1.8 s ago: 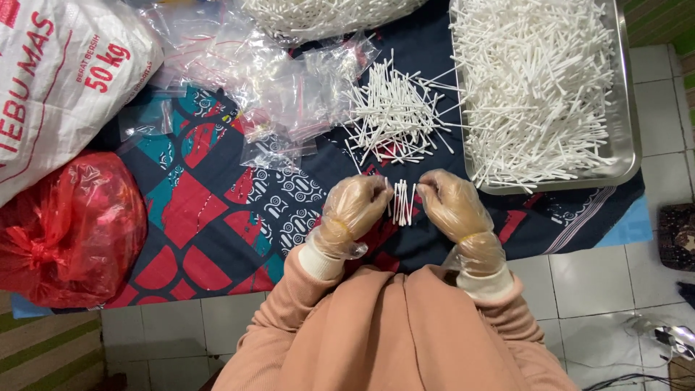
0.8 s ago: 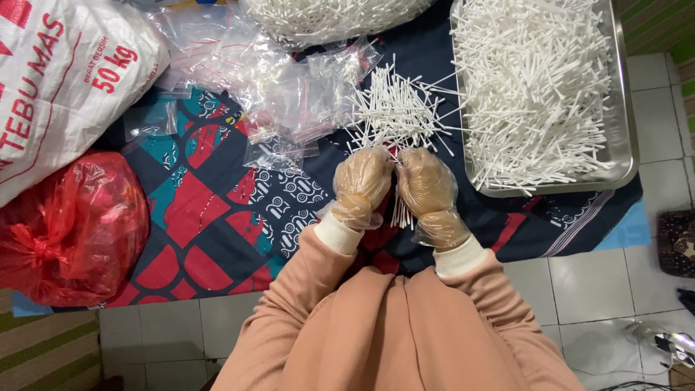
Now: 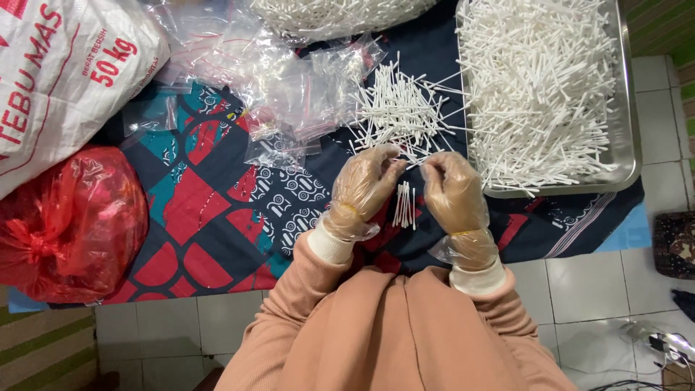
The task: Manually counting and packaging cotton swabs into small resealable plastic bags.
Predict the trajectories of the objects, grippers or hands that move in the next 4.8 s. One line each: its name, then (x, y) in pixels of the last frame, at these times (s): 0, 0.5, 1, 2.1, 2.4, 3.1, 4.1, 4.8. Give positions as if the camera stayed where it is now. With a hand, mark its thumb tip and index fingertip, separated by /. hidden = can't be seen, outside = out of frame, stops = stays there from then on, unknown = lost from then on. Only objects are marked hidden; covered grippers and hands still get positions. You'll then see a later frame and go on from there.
white cotton swab: (418, 162) (418, 189) hidden hidden hidden hidden hidden hidden
left hand: (407, 166)/(399, 156) (385, 201)/(382, 202) (392, 203)/(382, 204) (410, 167)/(398, 169) (405, 181)/(396, 181) (394, 203)/(379, 211) (396, 158)/(393, 154) (403, 156)/(397, 156)
right hand: (427, 166)/(426, 170) (413, 193)/(418, 181) (411, 189)/(413, 178) (411, 169)/(411, 168) (402, 190)/(395, 188) (401, 197)/(398, 183) (409, 158)/(410, 151) (426, 152)/(425, 159)

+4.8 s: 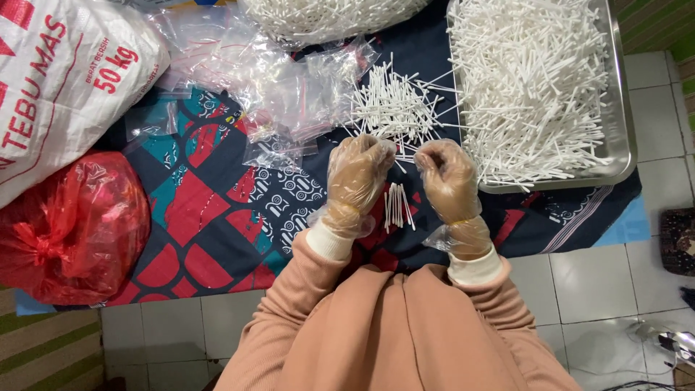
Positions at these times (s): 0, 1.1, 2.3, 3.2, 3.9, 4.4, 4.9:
white cotton swab: hidden hidden (399, 160) (401, 156) (407, 190) hidden hidden
left hand: (397, 157)/(391, 158) (389, 194)/(373, 201) (373, 207)/(364, 213) (392, 171)/(388, 171) (374, 184)/(368, 189) (385, 204)/(369, 212) (389, 207)/(371, 215)
right hand: (420, 153)/(419, 159) (400, 174)/(403, 169) (412, 173)/(414, 169) (416, 162)/(417, 164) (407, 178)/(400, 174) (402, 196)/(399, 174) (406, 200)/(406, 185)

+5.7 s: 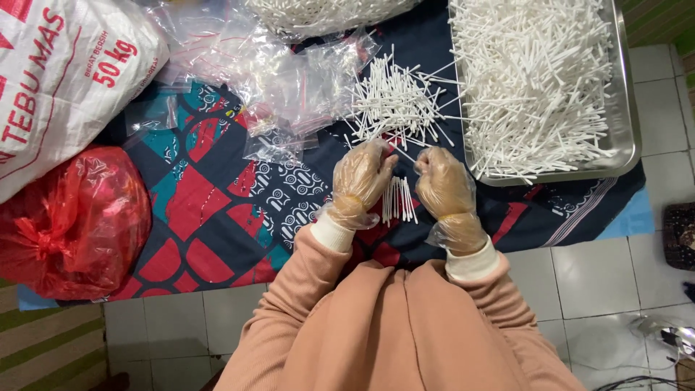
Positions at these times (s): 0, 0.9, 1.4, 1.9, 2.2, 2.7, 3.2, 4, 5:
white cotton swab: (405, 154) (409, 183) hidden hidden hidden hidden hidden hidden hidden
white cotton swab: hidden hidden (412, 150) (418, 157) (418, 158) (413, 199) hidden hidden hidden
left hand: (396, 159)/(386, 154) (383, 201)/(371, 208) (409, 159)/(395, 157) (398, 159)/(397, 147) (421, 162)/(414, 163) (380, 194)/(371, 195) (378, 196)/(365, 201) (306, 129)/(288, 112) (251, 117)/(233, 98)
right hand: (421, 165)/(422, 168) (412, 171)/(410, 166) (420, 159)/(426, 156) (435, 168)/(434, 167) (436, 170)/(435, 168) (417, 184)/(414, 179) (412, 186)/(410, 181) (346, 133)/(339, 124) (316, 122)/(312, 105)

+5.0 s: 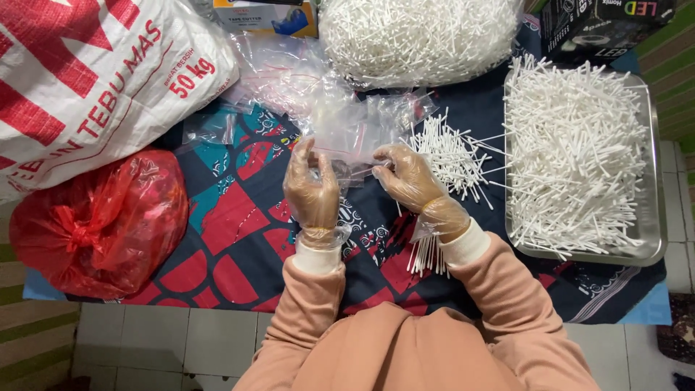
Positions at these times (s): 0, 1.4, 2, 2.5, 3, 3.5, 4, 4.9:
small clear resealable bag: (350, 169) (445, 248) (448, 250) (448, 242) (442, 250) (424, 250) (431, 248) (449, 237)
left hand: (325, 157)/(316, 139) (427, 246)/(429, 244) (437, 250)/(438, 245) (449, 253)/(449, 251) (447, 268)/(451, 263) (404, 235)/(415, 232) (411, 231)/(417, 242) (399, 220)/(401, 231)
right hand: (375, 171)/(374, 155) (471, 250)/(476, 249) (458, 253)/(466, 250) (445, 253)/(451, 249) (436, 261)/(440, 255) (443, 287)/(449, 277) (442, 269)/(446, 267) (470, 244)/(475, 245)

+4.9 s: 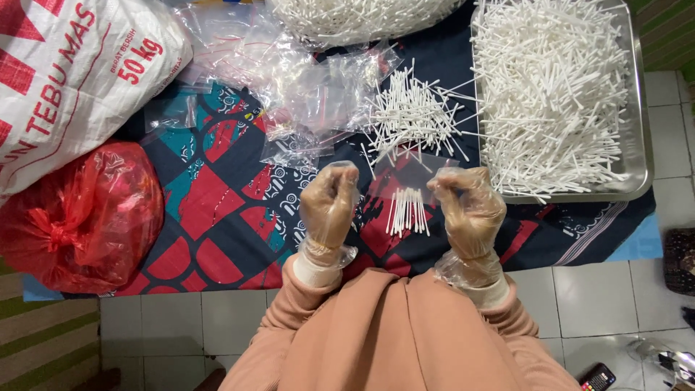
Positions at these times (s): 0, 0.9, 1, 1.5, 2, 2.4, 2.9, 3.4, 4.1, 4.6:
small clear resealable bag: (410, 179) (391, 199) (393, 199) (399, 199) (378, 200) (381, 199) (383, 200) (395, 204) (363, 194) (382, 200)
white cotton swab: hidden hidden hidden hidden hidden hidden (425, 185) (412, 203) hidden hidden
left hand: (353, 168)/(359, 180) (409, 224)/(400, 167) (411, 234)/(404, 176) (411, 225)/(409, 174) (407, 210)/(387, 184) (403, 209)/(390, 181) (413, 224)/(393, 184) (429, 232)/(411, 187) (399, 213)/(374, 174) (414, 225)/(394, 183)
right hand: (432, 182)/(437, 183) (388, 220)/(390, 201) (386, 225)/(391, 215) (390, 215)/(399, 210) (429, 208)/(432, 202) (416, 205)/(426, 201) (429, 196)/(431, 192) (424, 195)/(434, 197) (418, 205)/(427, 196) (438, 189)/(434, 179)

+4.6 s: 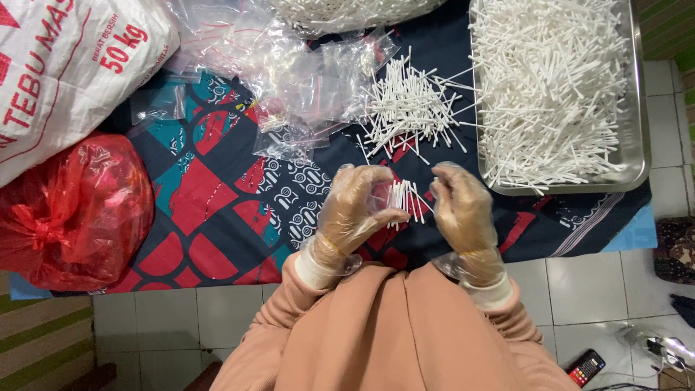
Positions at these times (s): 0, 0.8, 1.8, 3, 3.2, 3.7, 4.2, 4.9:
small clear resealable bag: (379, 197) (384, 199) (389, 204) (350, 195) (358, 197) (387, 205) (390, 205) (356, 193)
white cotton swab: hidden hidden hidden hidden (411, 188) (425, 206) (398, 204) hidden
left hand: (412, 222)/(392, 179) (416, 222)/(397, 177) (420, 232)/(400, 186) (385, 211)/(360, 176) (391, 215)/(369, 185) (417, 233)/(400, 186) (417, 229)/(403, 186) (390, 194)/(371, 188)
right hand: (437, 183)/(433, 174) (422, 188)/(420, 185) (436, 178)/(435, 167) (412, 197)/(417, 194) (417, 196)/(421, 194) (436, 190)/(441, 185) (409, 197)/(407, 192) (423, 190)/(426, 190)

